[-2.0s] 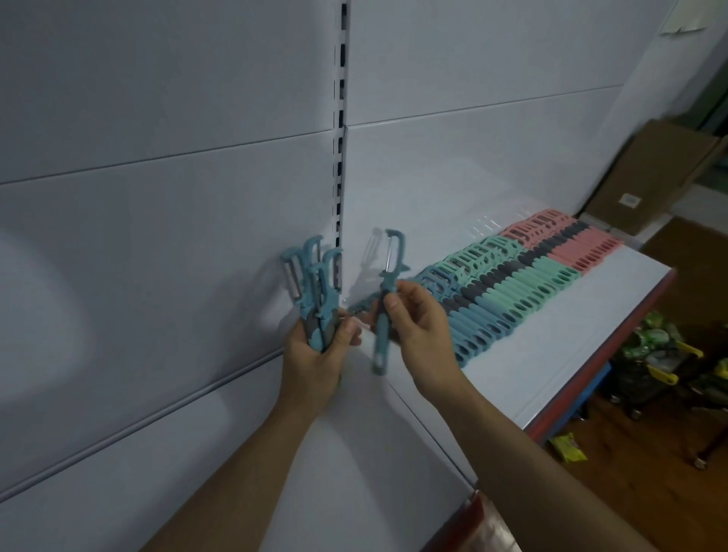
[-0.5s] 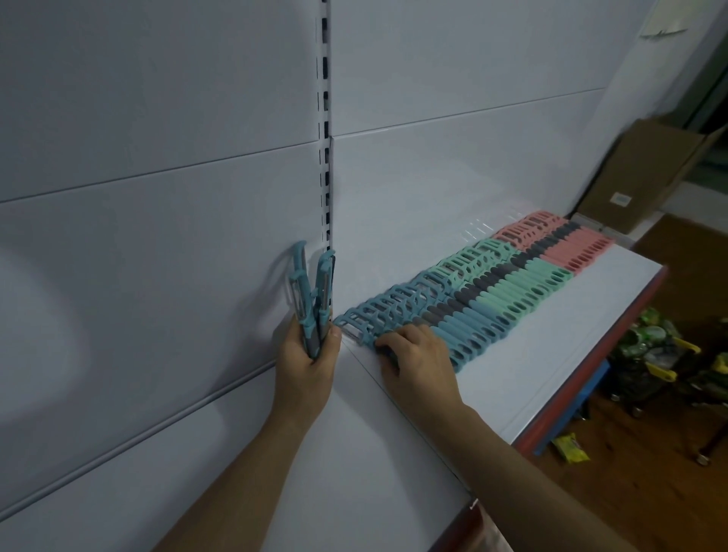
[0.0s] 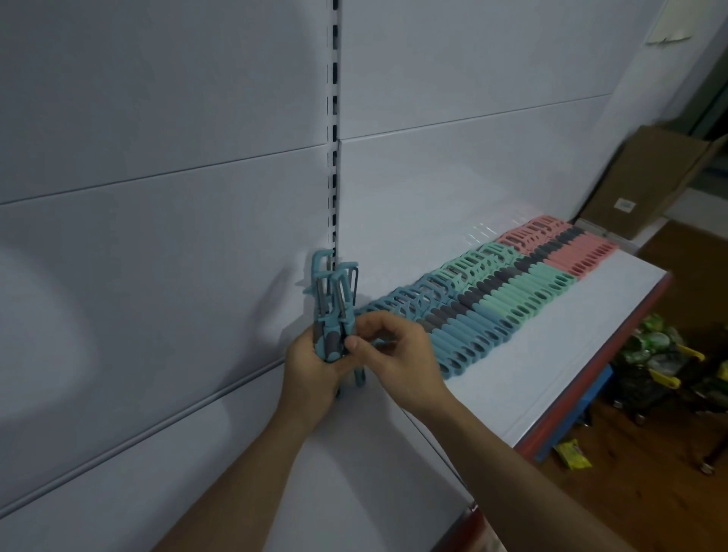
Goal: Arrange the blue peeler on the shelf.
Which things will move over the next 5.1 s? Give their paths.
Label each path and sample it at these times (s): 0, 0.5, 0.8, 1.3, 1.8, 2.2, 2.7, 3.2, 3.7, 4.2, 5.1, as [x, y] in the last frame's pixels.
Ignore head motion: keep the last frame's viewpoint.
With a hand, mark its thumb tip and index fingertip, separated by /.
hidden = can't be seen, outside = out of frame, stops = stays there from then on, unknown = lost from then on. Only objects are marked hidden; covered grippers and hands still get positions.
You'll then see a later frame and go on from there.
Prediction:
bunch of blue peelers: [332, 313] [317, 310] [298, 309] [306, 309] [309, 309] [343, 321] [291, 309] [285, 306] [287, 311] [317, 344] [269, 333]
blue peeler: [348, 319] [393, 317] [387, 336] [383, 362] [382, 362] hidden hidden hidden hidden hidden hidden
blue peeler: hidden hidden hidden hidden hidden [362, 319] [397, 309] [368, 360] [369, 365] hidden hidden
blue peeler: hidden hidden hidden hidden hidden hidden hidden hidden hidden [350, 330] [362, 371]
left hand: [367, 346]/[356, 317] [348, 329]/[342, 348] [324, 319]/[323, 322] [331, 321]/[327, 328] [334, 324]/[329, 333] [364, 349]/[375, 335] [313, 318]/[321, 326] [306, 319]/[313, 329] [315, 339]/[319, 333] [353, 366]/[359, 370] [284, 355]/[294, 354]
right hand: [351, 338]/[352, 332] [392, 323]/[382, 327] [394, 348]/[393, 324] [383, 367]/[381, 359] [384, 365]/[383, 363] [371, 328]/[367, 326] [401, 315]/[398, 316] [373, 369]/[367, 360] [372, 369]/[368, 366] [350, 345]/[341, 342] [370, 382]/[363, 373]

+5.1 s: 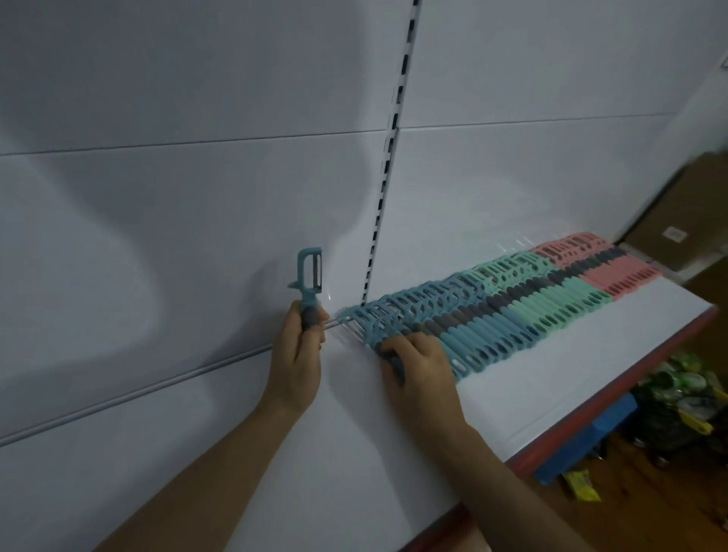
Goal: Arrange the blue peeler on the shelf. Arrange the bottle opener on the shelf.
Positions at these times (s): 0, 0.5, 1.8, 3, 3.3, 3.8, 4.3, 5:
bunch of blue peelers: [309, 299] [328, 295] [362, 348] [379, 365] [379, 365] [379, 365] hidden hidden
left hand: [317, 324]/[327, 325] [327, 324]/[341, 315] [327, 347]/[327, 343] [346, 346]/[336, 315] [339, 348]/[333, 323] [312, 390]/[296, 357] outside unknown
right hand: [393, 363]/[387, 353] [387, 355]/[385, 352] [375, 358]/[379, 359] [413, 363]/[418, 343] [425, 366]/[434, 343] [405, 378]/[411, 354] outside unknown

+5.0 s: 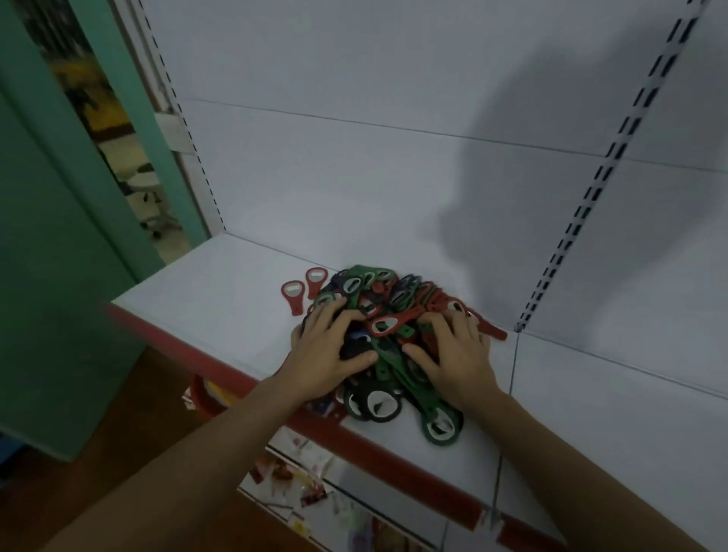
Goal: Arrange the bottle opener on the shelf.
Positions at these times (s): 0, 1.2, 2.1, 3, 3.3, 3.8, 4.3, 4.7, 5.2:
bunch of bottle openers: [362, 364] [362, 364] [354, 358] [341, 333] [327, 315] [302, 298] [304, 279] [391, 279] [636, 374]
black bottle opener: hidden hidden hidden hidden hidden hidden hidden [439, 284] outside
black bottle opener: hidden hidden hidden hidden hidden hidden hidden [408, 259] [691, 365]
left hand: [375, 354]/[363, 314] [356, 406]/[322, 324] [349, 405]/[337, 312] [345, 331]/[335, 307] [329, 308]/[329, 292] [308, 282]/[310, 283] [314, 263]/[319, 257] [401, 264]/[411, 260] [690, 374]/[684, 370]
right hand: [408, 343]/[420, 324] [405, 402]/[379, 368] [379, 370]/[381, 318] [365, 355]/[372, 314] [361, 353]/[372, 313] [320, 294]/[312, 263] [328, 275]/[311, 250] [460, 274]/[459, 265] outside

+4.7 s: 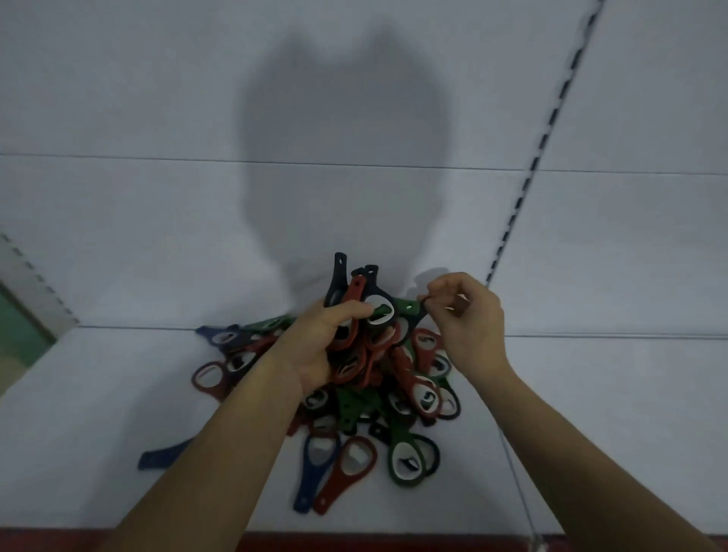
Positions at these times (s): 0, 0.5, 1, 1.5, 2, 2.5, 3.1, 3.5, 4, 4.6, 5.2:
bunch of bottle openers: [358, 328] [598, 347] outside outside outside outside outside outside outside outside outside
black bottle opener: [412, 319] [694, 356] outside outside outside outside outside outside outside stops
black bottle opener: [378, 303] [690, 329] outside outside outside outside outside outside outside stops
green bottle opener: hidden [682, 344] outside outside outside outside outside outside outside outside outside
left hand: [374, 311]/[382, 304] [636, 339]/[622, 334] outside outside outside outside outside outside outside outside outside
right hand: [428, 302]/[430, 295] [718, 360]/outside outside outside outside outside outside outside outside outside outside

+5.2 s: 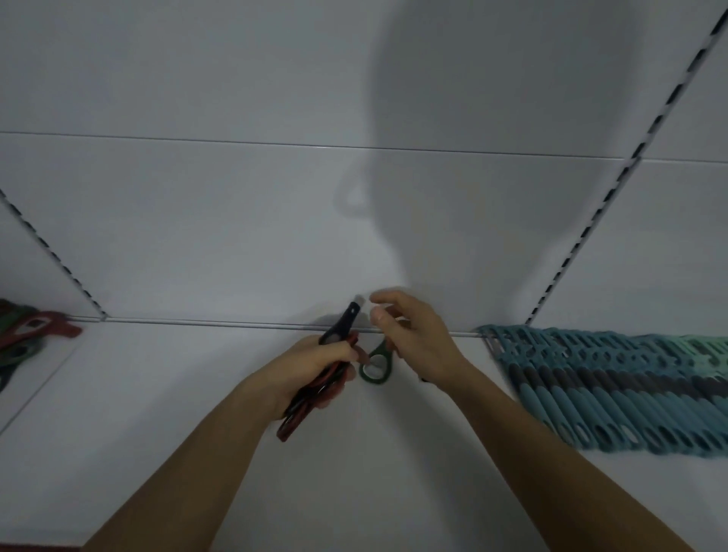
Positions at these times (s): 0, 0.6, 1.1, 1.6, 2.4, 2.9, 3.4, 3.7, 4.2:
bunch of bottle openers: [320, 376] [341, 374] [333, 366] [371, 349] [389, 348] [392, 372] [329, 346] [352, 354] [365, 355]
black bottle opener: [451, 343] [451, 343] [448, 350] [446, 355] [447, 354] [446, 353] [446, 352] [438, 353] [439, 353]
black bottle opener: [433, 353] [433, 353] [433, 353] [433, 353] [431, 346] [423, 345] [417, 344] stops
red bottle opener: hidden hidden hidden [380, 322] [393, 322] [409, 339] [372, 343] stops
left hand: [363, 358]/[364, 361] [357, 315]/[381, 338] [362, 359]/[376, 326] [387, 374]/[389, 343] [409, 373]/[406, 339] [408, 386]/[424, 362] [329, 359]/[331, 351] [364, 366]/[361, 350] [381, 372]/[375, 349]
right hand: [376, 311]/[370, 303] [361, 344]/[355, 332] [435, 329]/[426, 325] [441, 380]/[429, 349] [426, 372]/[429, 338] [410, 316]/[399, 320] [365, 372]/[369, 351] [430, 366]/[432, 338] [429, 374]/[429, 343]

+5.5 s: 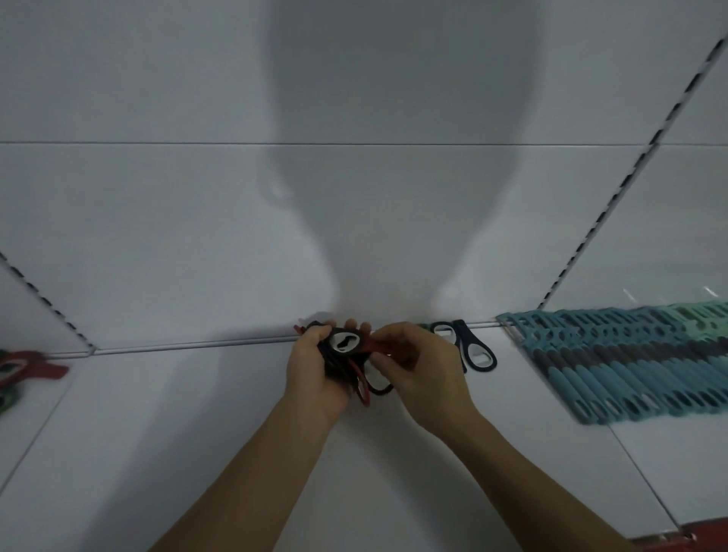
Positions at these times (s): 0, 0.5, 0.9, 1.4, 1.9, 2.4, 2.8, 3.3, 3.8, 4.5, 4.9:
bunch of bottle openers: [339, 355] [318, 351] [332, 322] [381, 372] [380, 365] [306, 333] [274, 341] [339, 369] [357, 361] [371, 376] [359, 382]
black bottle opener: [370, 370] [405, 350] [381, 360] [389, 356] stops
red bottle opener: hidden hidden hidden hidden hidden [343, 342] [373, 347] [358, 371] [368, 353] [372, 342] [372, 342]
left hand: [335, 324]/[342, 320] [329, 314]/[322, 312] [345, 327]/[345, 328] [391, 373]/[390, 353] [386, 369]/[393, 352] [308, 295]/[314, 297] [281, 300]/[284, 301] [348, 376]/[358, 360] [362, 362]/[368, 345] [370, 382]/[389, 357] [357, 388]/[374, 354]
right hand: [376, 360]/[375, 339] [419, 353]/[408, 341] [393, 354]/[393, 347] [467, 372]/[458, 340] [466, 369]/[460, 331] [350, 378]/[358, 344] [388, 338]/[382, 339] [398, 334]/[391, 326] [462, 365]/[455, 342] [441, 364]/[439, 335] [404, 395]/[392, 360]

